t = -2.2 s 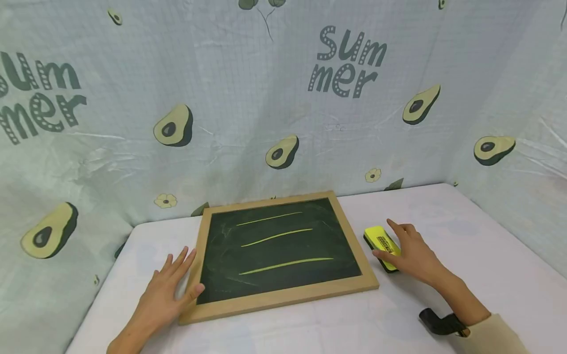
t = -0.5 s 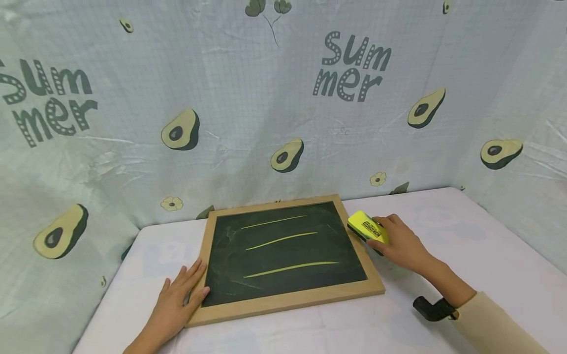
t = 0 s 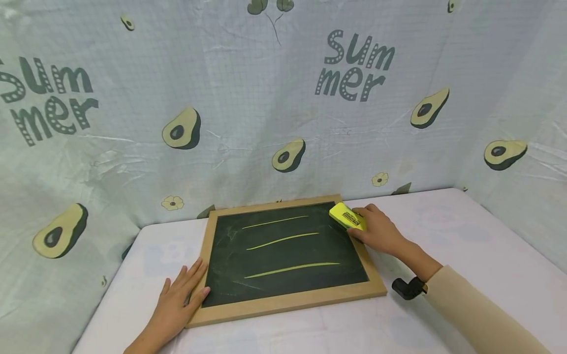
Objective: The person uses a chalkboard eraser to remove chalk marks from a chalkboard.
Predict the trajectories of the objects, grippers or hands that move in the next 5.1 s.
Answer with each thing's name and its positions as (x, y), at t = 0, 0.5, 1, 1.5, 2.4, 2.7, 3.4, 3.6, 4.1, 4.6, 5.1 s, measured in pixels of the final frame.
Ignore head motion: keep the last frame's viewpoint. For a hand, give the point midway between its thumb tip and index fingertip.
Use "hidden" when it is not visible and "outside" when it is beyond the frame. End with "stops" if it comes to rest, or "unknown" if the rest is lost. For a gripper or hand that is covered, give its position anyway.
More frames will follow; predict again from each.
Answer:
yellow chalkboard eraser: (349, 219) (334, 215) (327, 213) (321, 212) (309, 210) (303, 211) (277, 214) (274, 215) (264, 216) (252, 219) (245, 221)
right hand: (347, 222) (332, 217) (326, 214) (319, 213) (307, 212) (300, 213) (275, 215) (271, 216) (261, 218) (251, 220) (243, 222)

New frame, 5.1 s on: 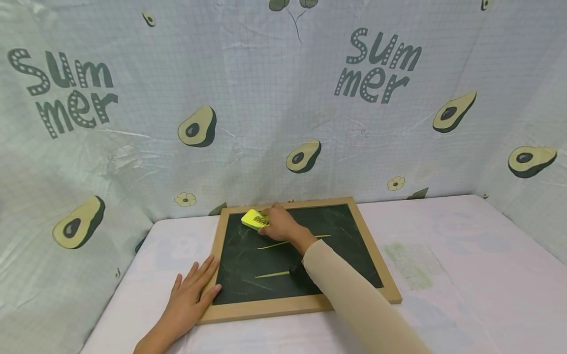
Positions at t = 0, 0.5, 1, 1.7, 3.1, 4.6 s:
yellow chalkboard eraser: (257, 221) (255, 223) (283, 218) (328, 215) (316, 213) (252, 224)
right hand: (255, 222) (254, 224) (281, 219) (327, 215) (314, 214) (250, 224)

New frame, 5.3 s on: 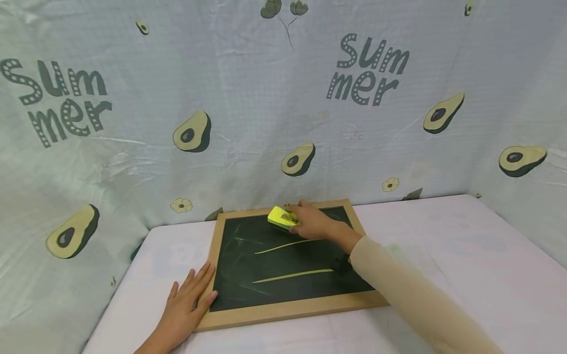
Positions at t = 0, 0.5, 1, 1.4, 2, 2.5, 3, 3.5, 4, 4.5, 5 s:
yellow chalkboard eraser: (284, 219) (328, 227) (332, 229) (329, 231) (306, 233) (279, 235) (258, 241) (255, 242) (291, 237) (333, 232) (336, 231)
right hand: (283, 219) (327, 228) (330, 230) (325, 231) (301, 231) (276, 236) (254, 241) (253, 242) (287, 237) (329, 231) (333, 231)

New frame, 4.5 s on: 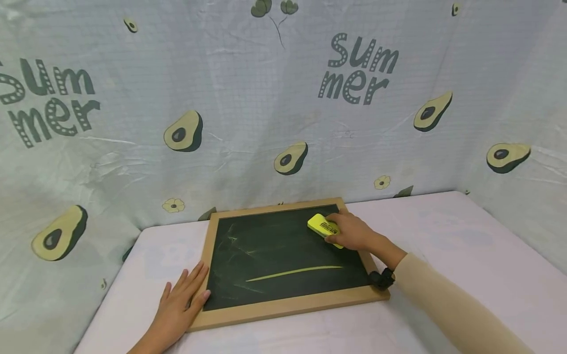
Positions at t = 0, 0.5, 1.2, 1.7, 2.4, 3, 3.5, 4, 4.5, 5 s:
yellow chalkboard eraser: (325, 230) (329, 229) (302, 233) (266, 239) (229, 254) (245, 247) (305, 239) (329, 244) (327, 246) (306, 251)
right hand: (321, 229) (325, 229) (298, 232) (264, 239) (227, 254) (242, 247) (301, 239) (324, 245) (322, 246) (300, 250)

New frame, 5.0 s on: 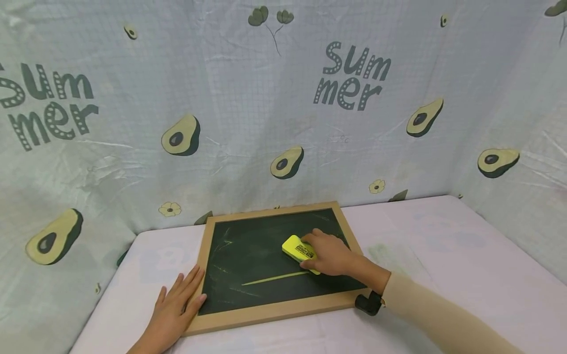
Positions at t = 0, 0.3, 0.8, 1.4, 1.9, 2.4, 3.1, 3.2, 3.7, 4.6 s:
yellow chalkboard eraser: (302, 254) (281, 258) (243, 267) (237, 270) (303, 258) (336, 254) (310, 258) (297, 261) (236, 275) (230, 296)
right hand: (297, 253) (277, 257) (241, 268) (237, 272) (298, 258) (331, 254) (305, 257) (293, 260) (236, 277) (226, 297)

